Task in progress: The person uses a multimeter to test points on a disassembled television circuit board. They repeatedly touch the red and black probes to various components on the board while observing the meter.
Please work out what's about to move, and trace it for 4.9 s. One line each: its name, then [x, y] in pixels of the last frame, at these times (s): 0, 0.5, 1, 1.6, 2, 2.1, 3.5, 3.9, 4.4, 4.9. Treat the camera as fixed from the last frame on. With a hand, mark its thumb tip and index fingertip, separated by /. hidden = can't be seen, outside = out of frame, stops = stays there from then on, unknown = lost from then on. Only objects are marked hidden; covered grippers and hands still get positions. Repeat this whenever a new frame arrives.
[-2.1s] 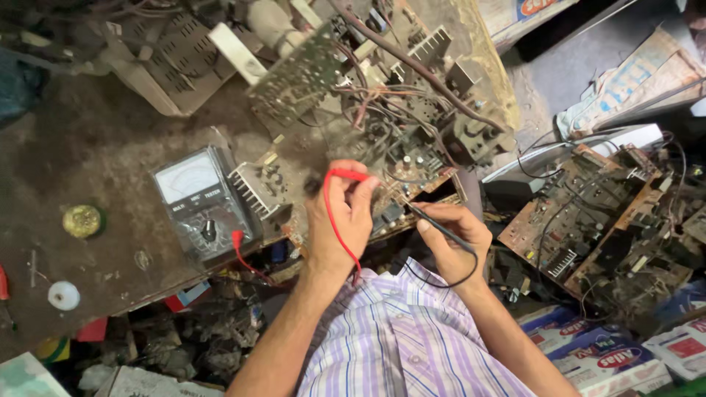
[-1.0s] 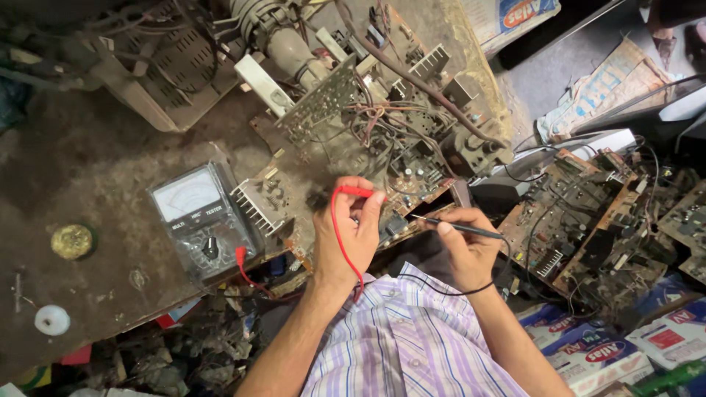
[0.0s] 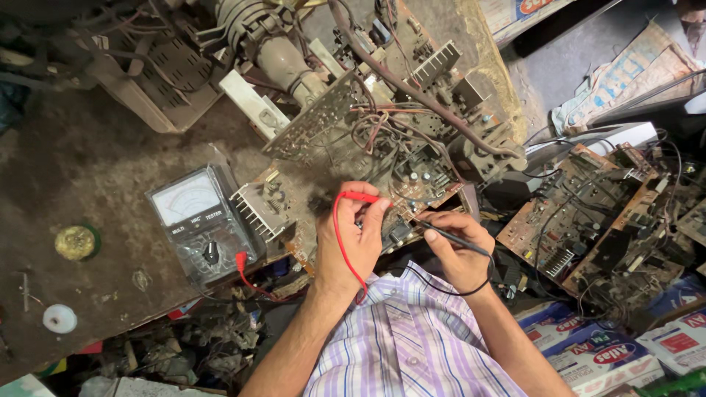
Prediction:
red multimeter probe: [361, 197] [360, 195] [360, 197] [360, 198] [373, 193] [379, 190] [359, 200] stops
black multimeter probe: [451, 237] [451, 237] [448, 238] [445, 243] [458, 238] [460, 235] [442, 254] stops
right hand: [430, 233]/[435, 225] [427, 233]/[433, 226] [423, 231]/[430, 226] [420, 234]/[430, 228] [431, 224]/[443, 220] [436, 225]/[447, 219] [416, 240]/[422, 230] stops

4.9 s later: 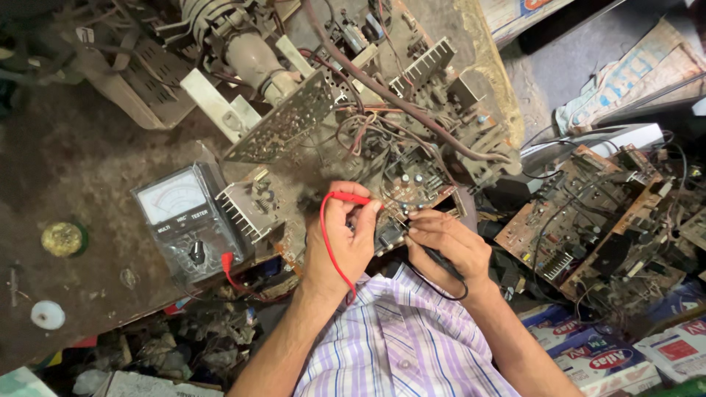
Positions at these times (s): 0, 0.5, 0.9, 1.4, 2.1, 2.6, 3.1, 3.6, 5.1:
red multimeter probe: [350, 197] [418, 339] [422, 328] [504, 295] [458, 242] [450, 239] [443, 243] [445, 243] [480, 238]
black multimeter probe: [436, 256] [465, 327] [451, 340] [346, 209] [360, 201] [362, 198] stops
left hand: [377, 202]/[366, 195] [440, 311]/[416, 308] [412, 324]/[420, 302] [370, 214]/[363, 202] [379, 210]/[368, 194] [381, 208]/[370, 189] stops
right hand: [411, 240]/[415, 232] [441, 319]/[428, 288] [422, 341]/[438, 300] [510, 303]/[526, 269] [439, 236]/[445, 228] [428, 233]/[437, 222] [421, 228]/[429, 226] [422, 229]/[431, 229] [453, 233]/[460, 229]

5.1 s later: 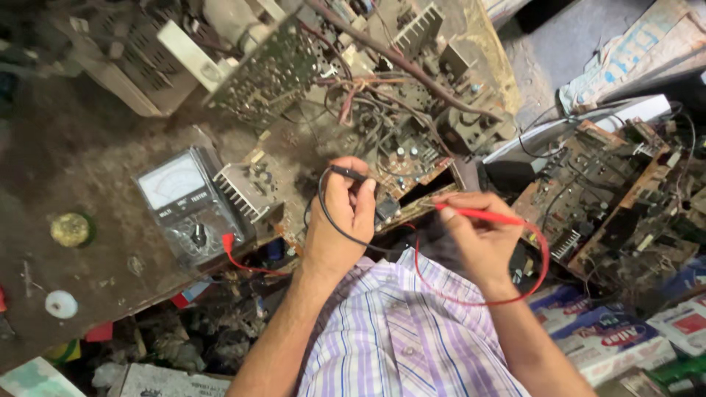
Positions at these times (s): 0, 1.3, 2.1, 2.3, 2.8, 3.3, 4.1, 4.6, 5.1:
red multimeter probe: [477, 214] [432, 257] [333, 195] [356, 207] [415, 239] [432, 240] [441, 242] [444, 241] [445, 247]
black multimeter probe: [350, 173] [391, 240] [300, 178] [314, 177] [330, 183] [336, 198] stops
left hand: [371, 182]/[362, 167] [407, 219]/[415, 203] [327, 181]/[327, 164] [337, 184]/[338, 165] [357, 190]/[356, 172] [358, 204]/[360, 196] [355, 199]/[360, 193] [356, 200]/[360, 194] [356, 203]/[361, 199]
right hand: [449, 211]/[456, 207] [484, 243]/[506, 166] [395, 207]/[374, 164] [374, 236]/[369, 172] [380, 220]/[378, 189] [397, 231]/[404, 213] [407, 226]/[410, 224] [411, 225]/[412, 224] [412, 230]/[408, 230]

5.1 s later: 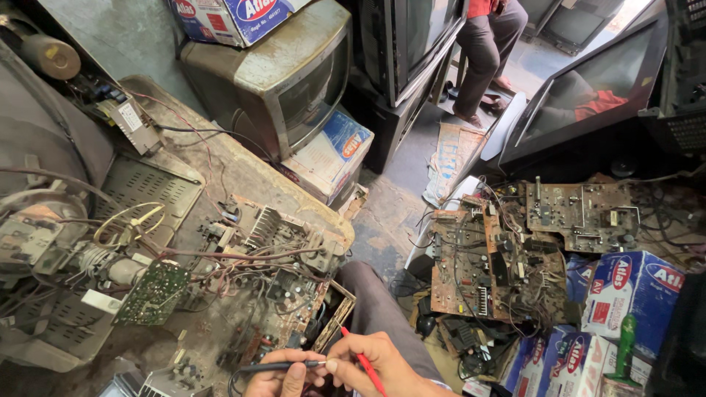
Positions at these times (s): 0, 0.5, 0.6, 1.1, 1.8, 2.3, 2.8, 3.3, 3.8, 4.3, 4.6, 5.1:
red multimeter probe: [365, 364] [393, 355] [402, 358] [391, 344] [355, 344] [345, 347] [346, 343] [346, 348] [342, 352] [346, 357] [371, 370] [416, 396]
black multimeter probe: [279, 366] [258, 365] [247, 369] [259, 349] [269, 345] [269, 345] [270, 345] [272, 344] [273, 345] [271, 348] [269, 351] outside
left hand: [299, 366]/[304, 359] [279, 362]/[286, 360] [271, 358]/[274, 352] [276, 341]/[268, 337] [284, 338]/[276, 335] [285, 339]/[278, 336] [286, 336]/[279, 334] [284, 339]/[278, 336] [285, 343]/[276, 338] [286, 346]/[278, 342] [285, 349]/[280, 346] outside
right hand: [331, 365]/[331, 367] [363, 360]/[362, 365] [380, 357]/[369, 363] [375, 334]/[365, 330] [335, 342]/[333, 334] [324, 345]/[325, 339] [324, 341]/[326, 335] [322, 342]/[326, 340] [321, 343]/[326, 343] [322, 348]/[326, 347] [348, 362]/[351, 359] outside/[394, 382]

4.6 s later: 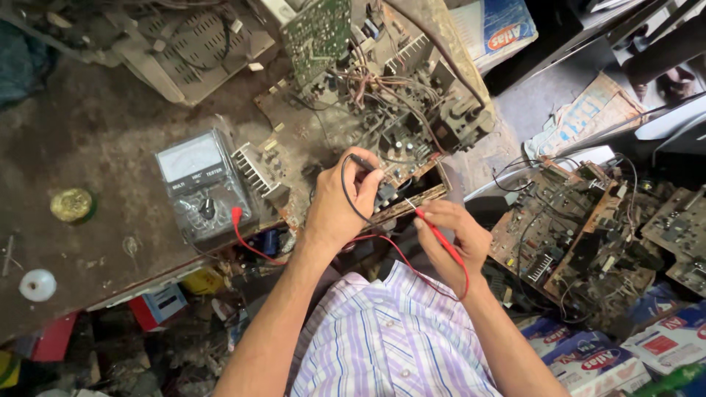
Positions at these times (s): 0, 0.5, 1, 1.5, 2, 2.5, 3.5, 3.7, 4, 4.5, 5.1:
red multimeter probe: [440, 237] [464, 283] [441, 248] [426, 247] [425, 251] [431, 244] [432, 236] stops
black multimeter probe: [363, 163] [276, 238] [289, 258] [320, 213] [308, 208] [303, 192] [320, 201] [321, 200] [321, 193] [293, 194] [321, 203]
left hand: [378, 170]/[374, 165] [306, 230]/[291, 219] [315, 252]/[306, 241] [335, 208]/[325, 201] [330, 208]/[307, 188] [327, 184]/[307, 174] [342, 193]/[333, 188] [343, 194]/[330, 190] [340, 187]/[325, 184] [314, 196]/[309, 186] [331, 205]/[320, 192]
right hand: [420, 220]/[428, 217] [444, 275]/[450, 261] [411, 247]/[423, 227] [397, 251]/[404, 233] [399, 247]/[403, 237] [406, 238]/[409, 230] [408, 230]/[409, 220] stops

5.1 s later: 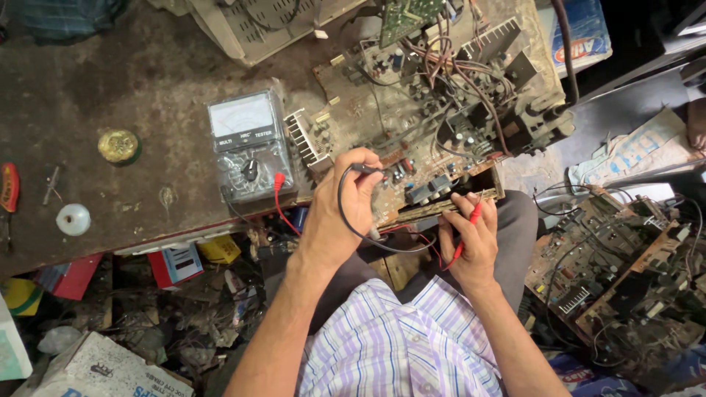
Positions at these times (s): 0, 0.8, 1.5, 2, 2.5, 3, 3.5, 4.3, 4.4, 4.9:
red multimeter probe: [468, 229] [467, 229] [467, 231] [455, 231] [451, 222] [448, 223] [444, 225] [490, 246] [402, 218] [449, 236]
black multimeter probe: [366, 169] [364, 164] [353, 173] [359, 155] [358, 152] [359, 156] [340, 158] [362, 156] [369, 138] [359, 153]
left hand: [376, 173]/[368, 157] [374, 169]/[366, 155] [374, 167]/[367, 157] [382, 155]/[368, 141] [378, 150]/[364, 142] [386, 154]/[359, 140] [362, 176]/[371, 163] [386, 152]/[372, 139] [397, 145]/[382, 130] [388, 157]/[372, 146]
right hand: [441, 220]/[448, 212] [440, 219]/[446, 211] [442, 220]/[446, 212] [434, 224]/[443, 212] [418, 228]/[436, 208] [418, 229]/[434, 209] [414, 229]/[431, 209] [445, 246]/[455, 232] [429, 275]/[432, 258] [444, 246]/[446, 234]

